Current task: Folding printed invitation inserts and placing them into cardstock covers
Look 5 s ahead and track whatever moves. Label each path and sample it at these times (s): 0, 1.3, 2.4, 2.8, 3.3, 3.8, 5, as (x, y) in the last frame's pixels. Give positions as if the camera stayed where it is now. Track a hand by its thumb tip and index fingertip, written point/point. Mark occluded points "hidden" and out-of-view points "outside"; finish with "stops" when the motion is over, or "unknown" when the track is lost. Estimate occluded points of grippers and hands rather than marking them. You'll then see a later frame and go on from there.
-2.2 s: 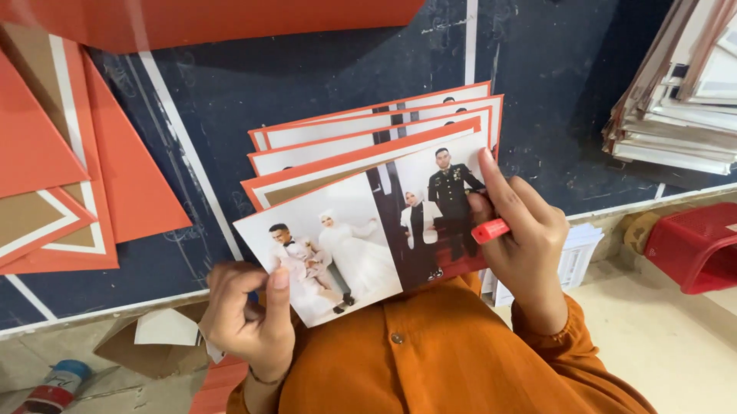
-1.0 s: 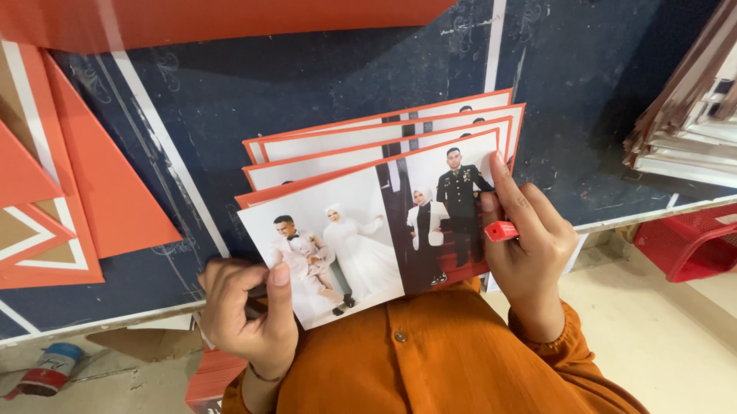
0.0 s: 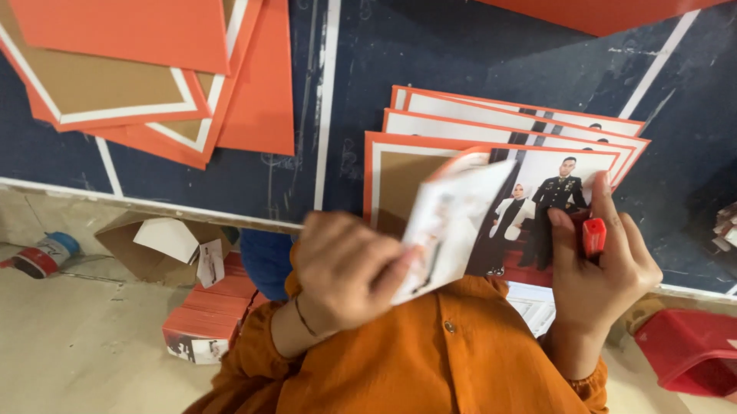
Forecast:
wedding photo invitation insert: (495, 221) (473, 298) (464, 207) (465, 206) (465, 205) (470, 207) (476, 205)
red utility knife: (594, 237) outside (569, 246) (569, 245) (568, 243) (571, 240) (583, 226)
left hand: (419, 252)/(396, 257) (357, 276)/(339, 288) (367, 208)/(353, 231) (369, 206)/(353, 227) (371, 205)/(353, 227) (375, 202)/(359, 224) (376, 198)/(360, 219)
right hand: (558, 204)/(604, 179) (573, 335)/(628, 316) (568, 207)/(594, 178) (569, 206)/(597, 177) (567, 204)/(595, 176) (567, 202)/(595, 174) (571, 194)/(601, 169)

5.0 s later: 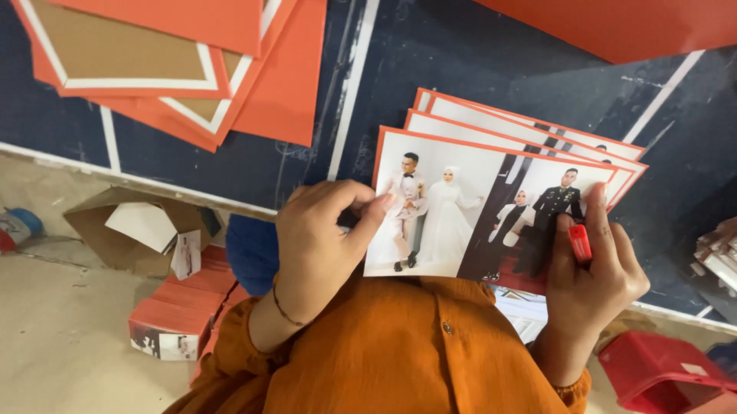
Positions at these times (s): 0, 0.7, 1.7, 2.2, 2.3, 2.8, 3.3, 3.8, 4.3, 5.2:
wedding photo invitation insert: (484, 214) (472, 209) (486, 209) (489, 225) (520, 241) (487, 245) (469, 219) (469, 207) (470, 208) (476, 209)
red utility knife: (580, 243) (554, 235) (578, 228) (565, 228) (566, 228) (525, 347) (563, 267) (563, 255) (565, 255) (569, 251)
left hand: (389, 198)/(371, 218) (385, 193)/(370, 205) (385, 196)/(374, 211) (411, 230)/(390, 248) (453, 300)/(422, 299) (406, 209)/(391, 223) (370, 218)/(353, 229) (376, 200)/(358, 218) (375, 200)/(358, 216) (385, 198)/(366, 213)
right hand: (571, 211)/(602, 190) (566, 213)/(597, 188) (573, 202)/(604, 182) (574, 217)/(596, 184) (569, 210)/(598, 181) (558, 277)/(578, 270) (570, 228)/(607, 203) (565, 218)/(599, 191) stops

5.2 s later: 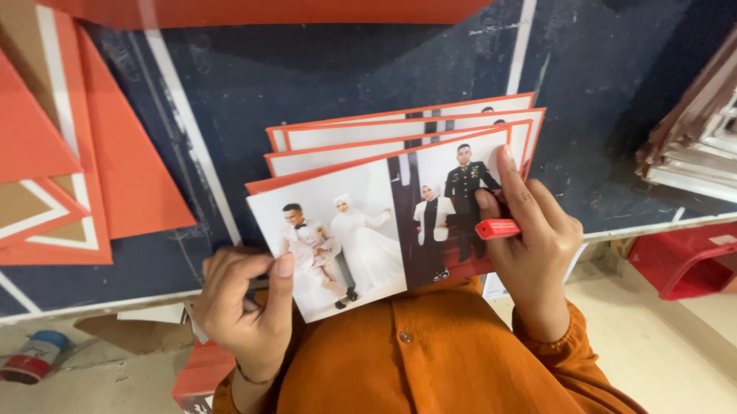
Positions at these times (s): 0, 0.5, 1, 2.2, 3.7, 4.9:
red utility knife: (499, 228) (512, 215) (514, 211) (482, 203) (544, 228) (534, 199)
left hand: (284, 255)/(280, 270) (277, 256)/(281, 276) (276, 254)/(280, 274) (291, 248)/(283, 277) (307, 226)/(275, 253) (326, 230)/(267, 257)
right hand: (485, 188)/(504, 153) (487, 181)/(505, 149) (488, 179)/(507, 148) (497, 198)/(493, 154) (485, 246)/(500, 244) (479, 223)/(545, 235)

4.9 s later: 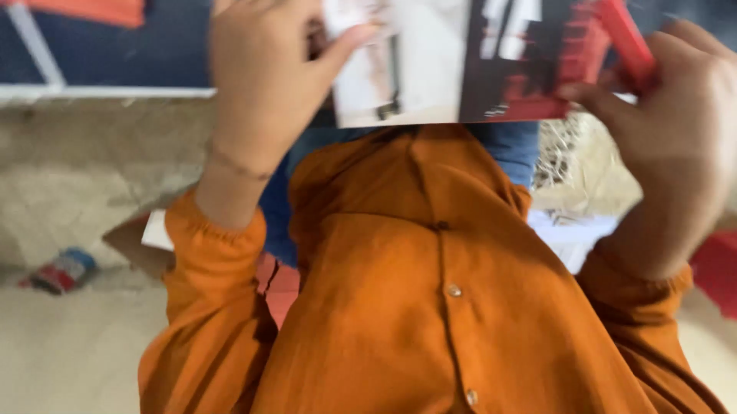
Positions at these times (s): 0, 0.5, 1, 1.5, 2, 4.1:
wedding photo invitation insert: (461, 52) (488, 51) (473, 45) (458, 20) (468, 4) (469, 18)
orange cardstock cover with brown panel: (461, 48) (461, 48) (461, 48) (461, 48) (466, 10) (481, 17)
red utility knife: (628, 44) (650, 41) (578, 13) outside outside outside
right hand: (549, 87)/(634, 98) (579, 85)/(629, 69) (559, 60)/outside outside outside (419, 41)/outside

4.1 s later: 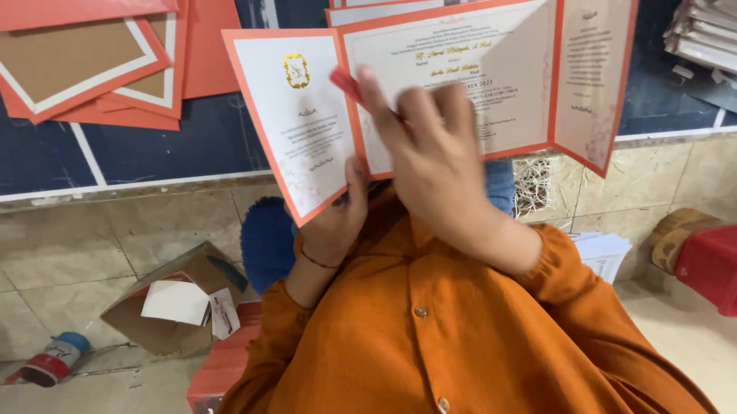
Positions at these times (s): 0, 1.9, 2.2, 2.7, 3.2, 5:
wedding photo invitation insert: (438, 92) (445, 76) (445, 68) (445, 68) hidden hidden
orange cardstock cover with brown panel: (447, 90) (445, 76) (445, 68) (445, 68) hidden hidden
red utility knife: (348, 84) (502, 115) (553, 102) hidden hidden hidden
orange cardstock cover with brown panel: hidden hidden hidden outside (417, 68) (427, 87)
left hand: (356, 165)/(323, 145) outside outside outside (458, 168)/(462, 98) (244, 120)/(242, 129)
right hand: (402, 114)/(377, 72) (497, 129)/(492, 98) (551, 109)/(549, 81) outside unknown

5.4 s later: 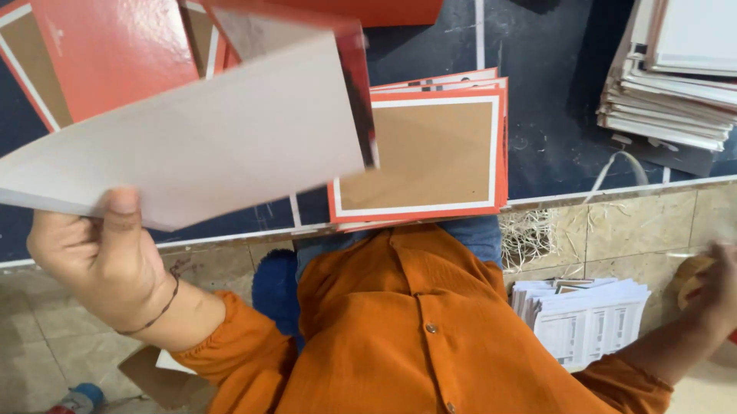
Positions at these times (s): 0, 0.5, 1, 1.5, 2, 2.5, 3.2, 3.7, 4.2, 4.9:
red utility knife: hidden (668, 190) (606, 199) (616, 195) (542, 162) (513, 138) (501, 136) (500, 135) (500, 135) (512, 129)
wedding photo invitation insert: (213, 132) (371, 170) (453, 254) (430, 214) (412, 170) (404, 148) (402, 143) (402, 141) (405, 142) (414, 145)
left hand: (131, 195)/(115, 181) (329, 255)/(329, 226) (362, 174)/(374, 155) (334, 185)/(360, 167) (339, 175)/(325, 191) (330, 155)/(320, 181) (331, 152)/(322, 182) (333, 150)/(323, 180) (333, 151)/(323, 179) (332, 144)/(326, 173)
right hand: (691, 238)/(717, 247) (636, 205)/(597, 184) (551, 199)/(571, 155) (536, 182)/(581, 133) (505, 159)/(536, 127) (490, 131)/(506, 115) (488, 131)/(505, 104) (490, 129)/(505, 102) (491, 128)/(504, 102) (491, 119)/(504, 150)

